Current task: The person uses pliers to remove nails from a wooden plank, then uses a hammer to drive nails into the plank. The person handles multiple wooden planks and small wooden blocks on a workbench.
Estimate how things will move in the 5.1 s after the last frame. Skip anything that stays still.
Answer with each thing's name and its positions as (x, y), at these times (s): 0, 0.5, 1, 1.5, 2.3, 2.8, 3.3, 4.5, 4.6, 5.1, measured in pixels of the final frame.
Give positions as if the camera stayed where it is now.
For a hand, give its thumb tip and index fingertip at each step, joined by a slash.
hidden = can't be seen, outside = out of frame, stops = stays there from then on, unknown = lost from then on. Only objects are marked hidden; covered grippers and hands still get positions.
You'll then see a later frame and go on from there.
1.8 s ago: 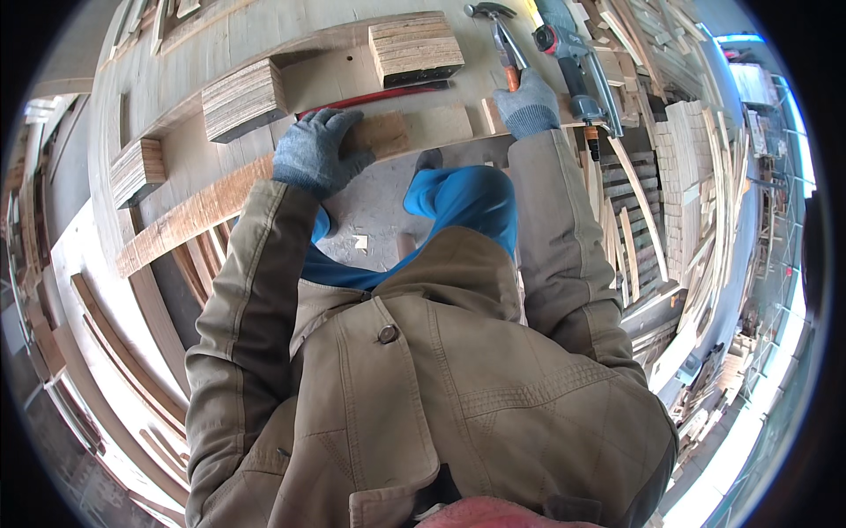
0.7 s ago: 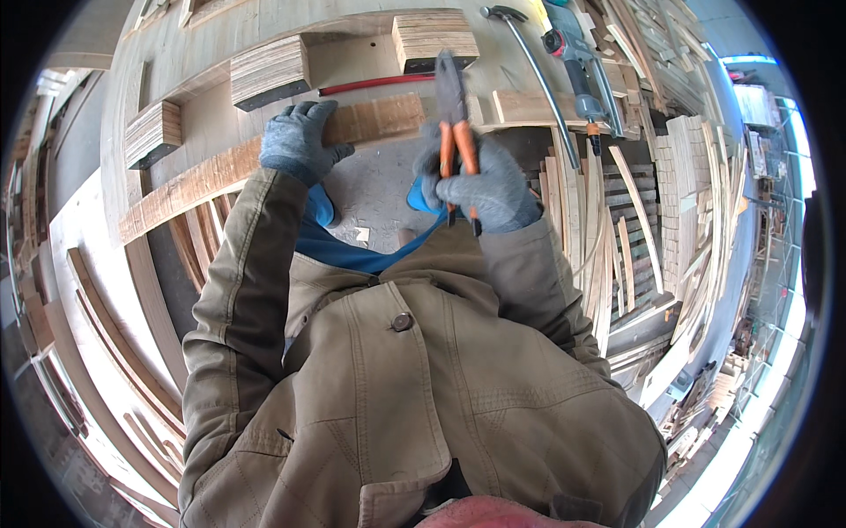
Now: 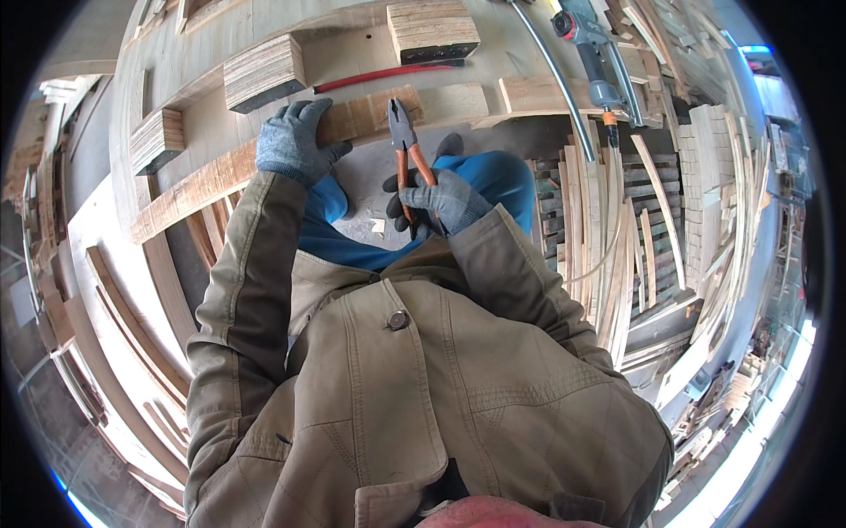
orange-handled pliers: (406, 145) (411, 140) (412, 139) (410, 137) (407, 141) (433, 156) (430, 156) (418, 160) (420, 160) (433, 154)
right hand: (402, 192)/(390, 190) (412, 183)/(397, 183) (414, 184)/(398, 185) (410, 177)/(397, 188) (406, 180)/(389, 191) (424, 202)/(414, 198) (418, 204)/(421, 198) (419, 201)/(434, 191) stops

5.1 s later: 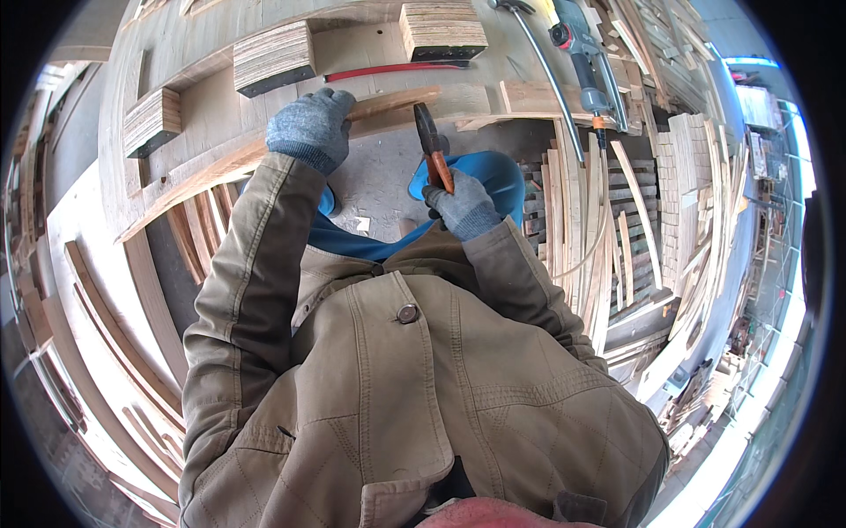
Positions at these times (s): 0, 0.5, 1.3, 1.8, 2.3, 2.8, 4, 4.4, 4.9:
orange-handled pliers: (432, 149) (436, 150) (433, 147) (434, 148) (438, 150) (438, 152) (467, 141) (463, 141) (452, 145)
right hand: (421, 191)/(434, 187) (424, 192)/(435, 191) (417, 188)/(425, 187) (417, 186)/(425, 188) (421, 184)/(429, 191) (418, 192)/(424, 191) (481, 166)/(483, 152) (475, 173)/(480, 156) (448, 183)/(458, 178)

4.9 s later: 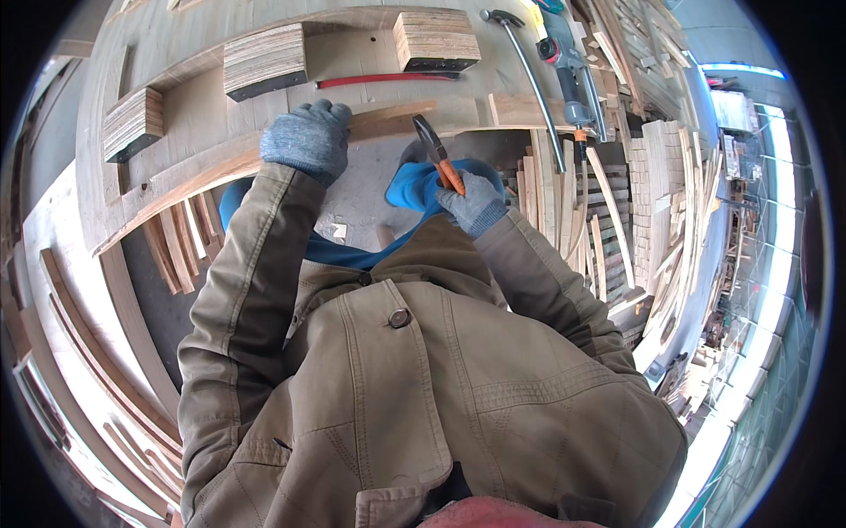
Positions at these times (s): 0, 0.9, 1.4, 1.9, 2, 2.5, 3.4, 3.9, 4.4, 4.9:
orange-handled pliers: (439, 156) (425, 159) (429, 161) (442, 156) (442, 161) (430, 184) (430, 175) (430, 184) (443, 184) (448, 186)
right hand: (434, 193)/(443, 188) (404, 198)/(408, 197) (416, 198)/(420, 188) (460, 177)/(462, 163) (462, 179)/(463, 164) (439, 215)/(444, 200) (426, 208)/(423, 207) (426, 213)/(424, 215) (439, 215)/(433, 210) (441, 216)/(433, 211)

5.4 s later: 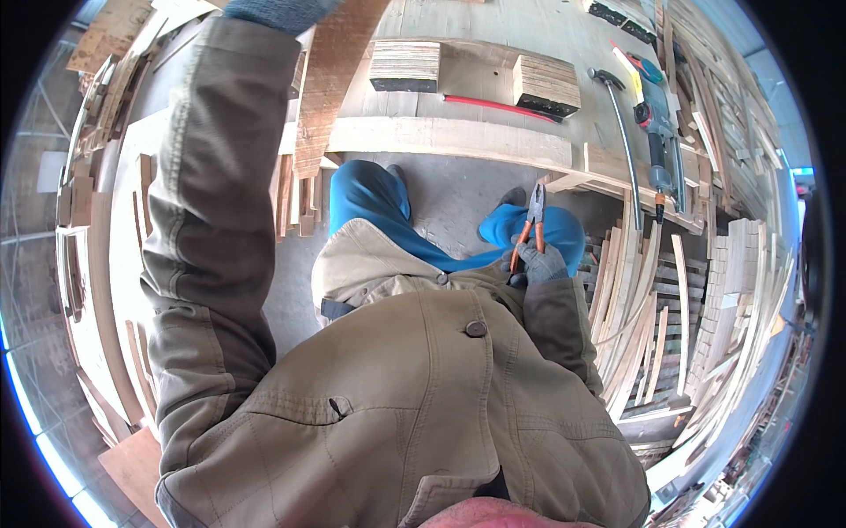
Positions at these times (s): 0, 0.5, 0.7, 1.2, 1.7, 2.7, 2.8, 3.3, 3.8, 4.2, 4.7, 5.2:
orange-handled pliers: (534, 220) (534, 221) (535, 220) (540, 223) (536, 225) (541, 222) (543, 222) (551, 223) (557, 137) (544, 61) stops
long curved wooden plank: (348, 29) (304, 1) (293, 1) (364, 101) (419, 127) (447, 138) (452, 136) (431, 138) (464, 142) (459, 143) stops
right hand: (519, 245)/(516, 243) (518, 245)/(515, 242) (519, 244)/(515, 242) (521, 245)/(517, 242) (520, 246)/(516, 244) (523, 245)/(519, 244) (526, 247)/(523, 245) (536, 258)/(537, 238) (553, 182)/(570, 153) (556, 94)/(575, 66) (591, 101)/(609, 88) (606, 136)/(610, 127)

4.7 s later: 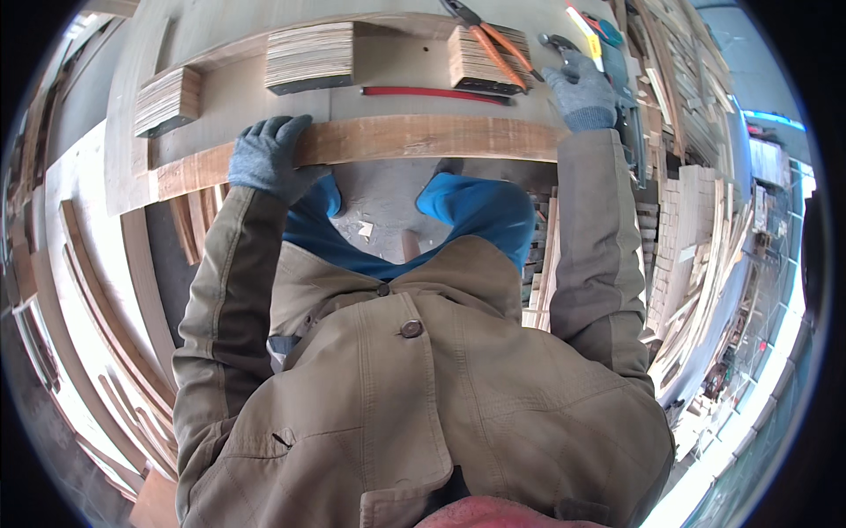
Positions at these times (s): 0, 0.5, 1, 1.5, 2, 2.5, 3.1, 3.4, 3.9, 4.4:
thin metal nail: hidden hidden hidden (494, 157) (460, 179) (470, 201) (459, 151) (437, 170) (431, 147) (426, 131)
left hand: (317, 169)/(307, 116) (315, 172)/(307, 118) (322, 167)/(307, 116) (353, 161)/(336, 108) (359, 161)/(346, 108) stops
right hand: (542, 72)/(563, 56) (555, 105)/(559, 94) (575, 100)/(573, 84) (509, 171)/(515, 161) (473, 178)/(474, 173) (495, 190)/(494, 185) (476, 162)/(457, 153) (441, 178)/(438, 166) (436, 155)/(438, 150) (430, 136)/(436, 135)

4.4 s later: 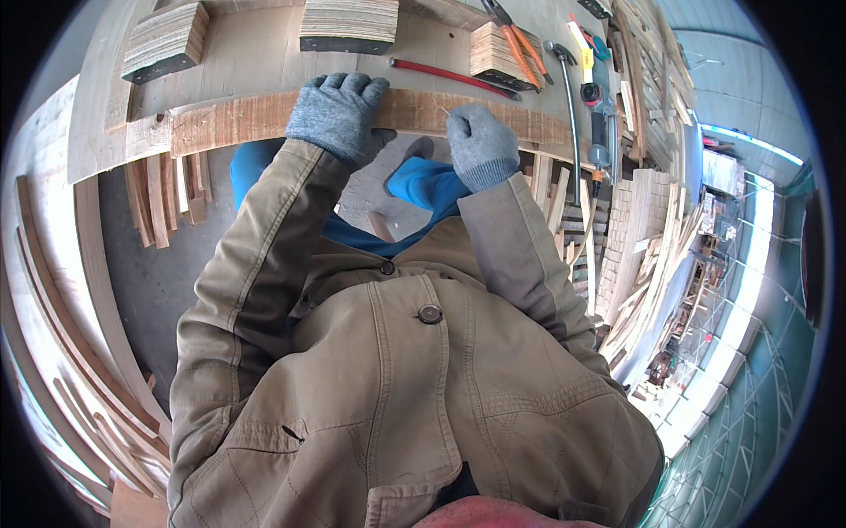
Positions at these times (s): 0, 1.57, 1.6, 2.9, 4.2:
right hand: (454, 118)/(457, 118) (448, 118)/(449, 114) (448, 118)/(449, 115) (449, 120)/(450, 117) (433, 120)/(444, 115)

